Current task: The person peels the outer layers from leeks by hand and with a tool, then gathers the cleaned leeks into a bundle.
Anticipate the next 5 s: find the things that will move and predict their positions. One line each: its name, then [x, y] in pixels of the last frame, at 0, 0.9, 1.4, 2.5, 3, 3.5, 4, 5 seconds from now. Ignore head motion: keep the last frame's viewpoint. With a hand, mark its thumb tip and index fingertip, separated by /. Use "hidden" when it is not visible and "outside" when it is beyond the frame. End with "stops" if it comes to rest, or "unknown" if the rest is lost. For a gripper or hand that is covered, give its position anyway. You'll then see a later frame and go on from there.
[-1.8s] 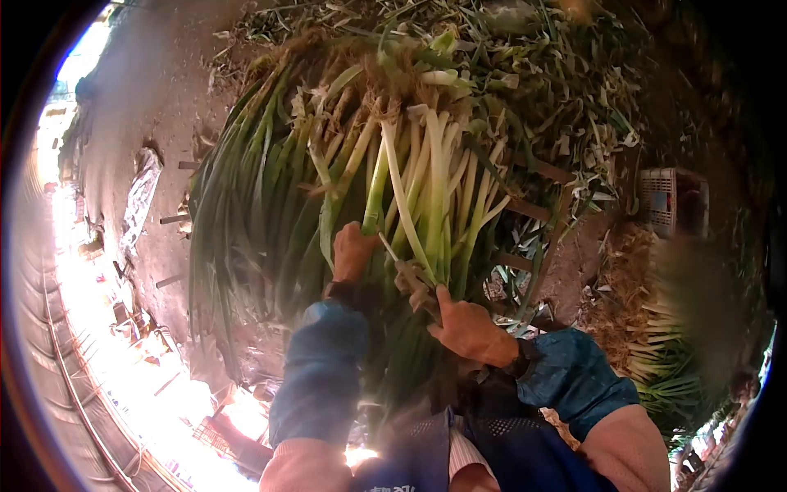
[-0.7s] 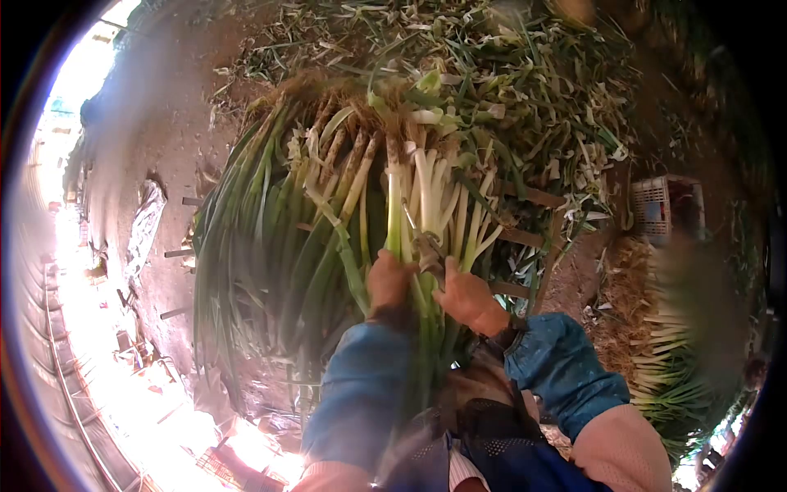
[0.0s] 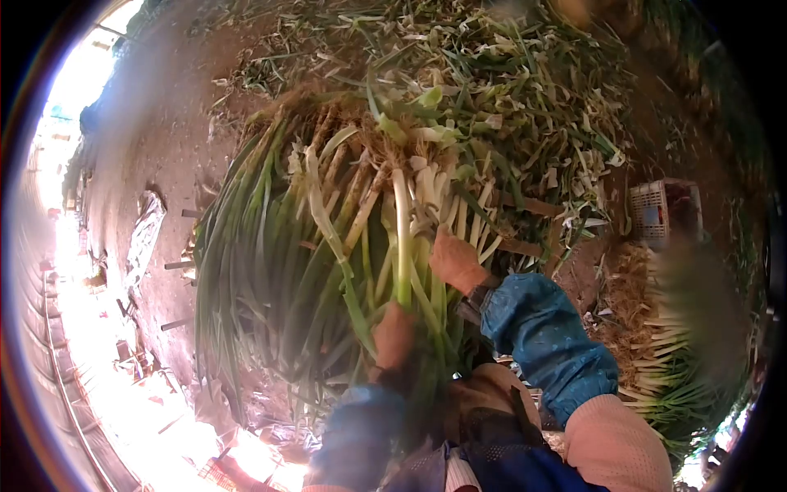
handheld peeling tool with metal nozzle: [427, 219] [397, 323] [415, 325] [397, 285] [387, 235] [386, 241] [381, 242] [433, 204]
leek: [403, 283] [433, 293] [433, 293] [433, 293] [433, 293] [433, 293] [433, 293] hidden
leek: [350, 241] [343, 271] [364, 279] [349, 267] [343, 253] [340, 253] [338, 250] [392, 287]
left hand: [414, 314]/[400, 315] [342, 298]/[330, 292] [370, 299]/[369, 301] [339, 292]/[337, 288] [334, 281]/[328, 281] [328, 276]/[326, 276] [326, 273]/[323, 274] [396, 318]/[390, 310]
right hand: [434, 253]/[447, 232] [420, 365]/[428, 329] [433, 366]/[445, 334] [404, 327]/[419, 295] [397, 272]/[410, 248] [395, 278]/[406, 260] [393, 279]/[405, 262] [435, 240]/[445, 224]

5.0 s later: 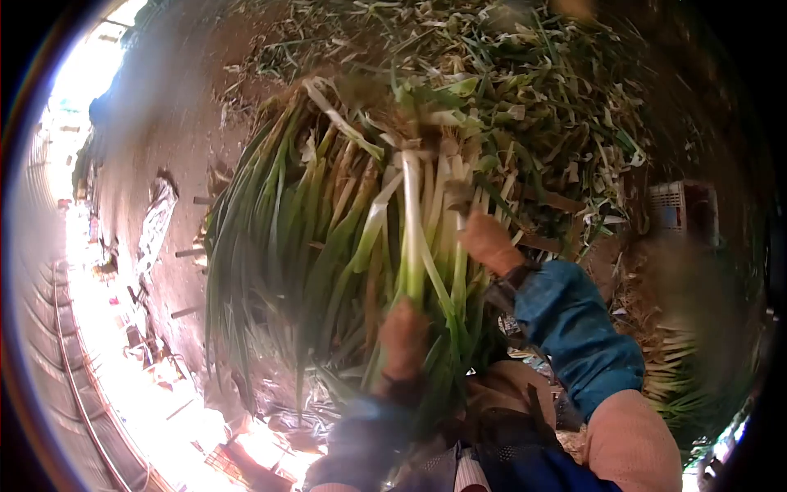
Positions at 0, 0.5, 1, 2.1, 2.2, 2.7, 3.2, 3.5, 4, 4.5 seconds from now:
handheld peeling tool with metal nozzle: [457, 197] [421, 273] [415, 296] [442, 286] [436, 304] [418, 315] [415, 284] [416, 240] [424, 231] [430, 214]
leek: hidden [349, 218] [353, 232] [380, 251] [380, 251] [375, 278] [379, 281] [381, 279] [393, 270] [416, 260]
white leek skin: hidden hidden hidden hidden hidden hidden [359, 191] [363, 192] [369, 173] [380, 170]
left hand: [415, 315]/[409, 307] [336, 232]/[336, 224] [348, 248]/[345, 241] [371, 262]/[364, 251] [381, 267]/[375, 258] [385, 307]/[389, 303] [386, 311]/[392, 305] [385, 311]/[395, 309] [401, 295]/[408, 289] [439, 292]/[414, 266]
right hand: [459, 235]/[469, 218] [437, 314]/[446, 279] [432, 336]/[443, 299] [451, 327]/[468, 292] [447, 350]/[464, 313] [438, 352]/[451, 312] [432, 325]/[445, 292] [428, 278]/[442, 244] [440, 262]/[449, 238] [444, 247]/[453, 224]

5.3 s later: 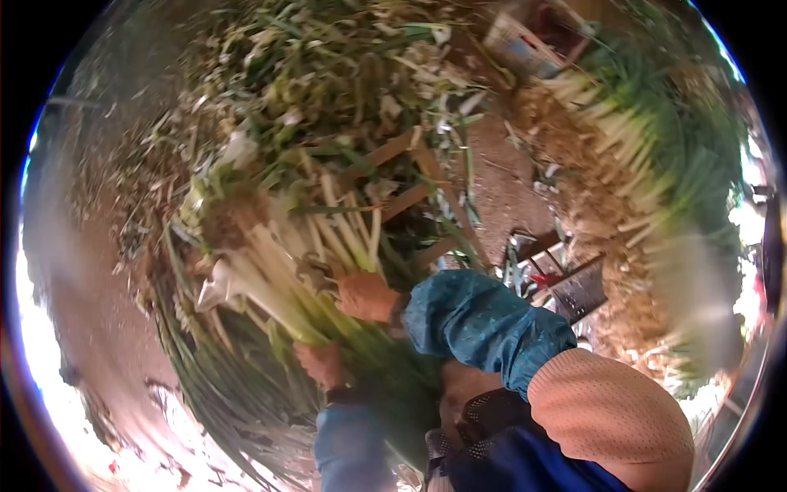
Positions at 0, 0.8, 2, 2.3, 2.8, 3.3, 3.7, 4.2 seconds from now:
handheld peeling tool with metal nozzle: [317, 276] [579, 365] hidden hidden hidden hidden hidden hidden
leek: [301, 330] [297, 333] [298, 323] [295, 323] [299, 311] [298, 306] [304, 309] [313, 309]
bunch of peeled leeks: [338, 314] [338, 314] [335, 295] [335, 287] [339, 292] [332, 284] [341, 291] [350, 292]
left hand: [339, 340]/[297, 343] [326, 340]/[307, 336] [335, 340]/[305, 340] [331, 339]/[302, 341] [346, 309]/[305, 331] [350, 303]/[301, 325] stops
right hand: [342, 297]/[341, 273] [565, 373]/[577, 370] [360, 302]/[343, 284] [354, 289]/[337, 280] [379, 325]/[368, 326] [357, 194]/[352, 191] [384, 249]/[372, 248] [372, 218]/[366, 206]

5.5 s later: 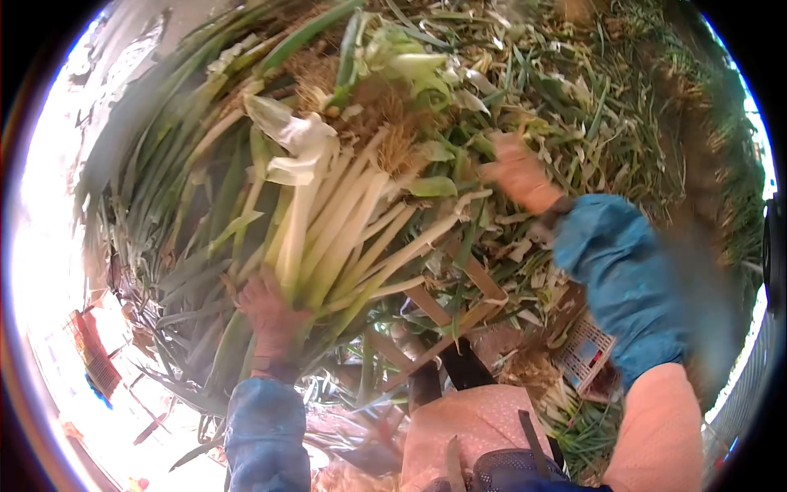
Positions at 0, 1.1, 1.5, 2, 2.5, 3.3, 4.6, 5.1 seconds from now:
thin curved leek: [209, 139] [209, 139] [209, 139] [209, 139] [209, 139] [209, 139] [250, 256] [269, 259]
bunch of peeled leeks: [322, 273] [334, 260] [345, 281] [352, 274] [350, 263] [350, 266] [344, 289] [368, 284]
white leek skin: [293, 138] [308, 116] [418, 172] [506, 141] [514, 110] hidden hidden hidden
left hand: [305, 310]/[261, 263] [309, 317]/[276, 279] [325, 325]/[310, 299] [323, 321]/[316, 294] [336, 318]/[305, 271] [331, 309]/[305, 270] [306, 295]/[274, 283] [268, 260]/[260, 249]
right hand: [482, 166]/[485, 139] [309, 161]/[286, 114] [386, 199]/[382, 195] [519, 110]/[520, 81] [375, 168]/[390, 141] [277, 141]/[255, 121] [326, 245]/[311, 236] [325, 248]/[307, 240]

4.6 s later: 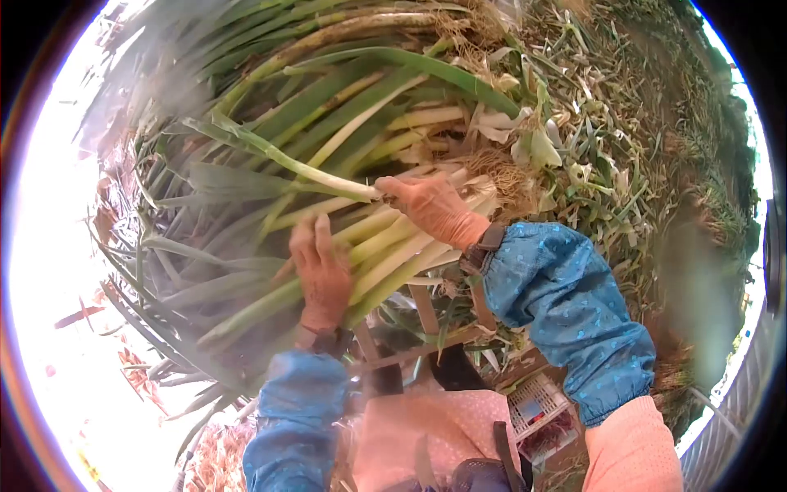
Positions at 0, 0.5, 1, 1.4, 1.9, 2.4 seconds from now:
thin curved leek: [307, 173] [346, 184] [437, 216] [405, 229] [516, 269] [462, 317]
bunch of peeled leeks: [369, 258] [395, 263] stops
left hand: [345, 246]/[324, 215] [331, 187]/[331, 170] [413, 234]/[415, 220] [376, 253]/[371, 247] [458, 287]/[460, 298] [422, 332]/[417, 306]
right hand: [394, 203]/[384, 187] [411, 205]/[403, 186] [473, 219]/[479, 217] [624, 232]/[627, 229] [513, 233]/[512, 249] [488, 291]/[484, 301]

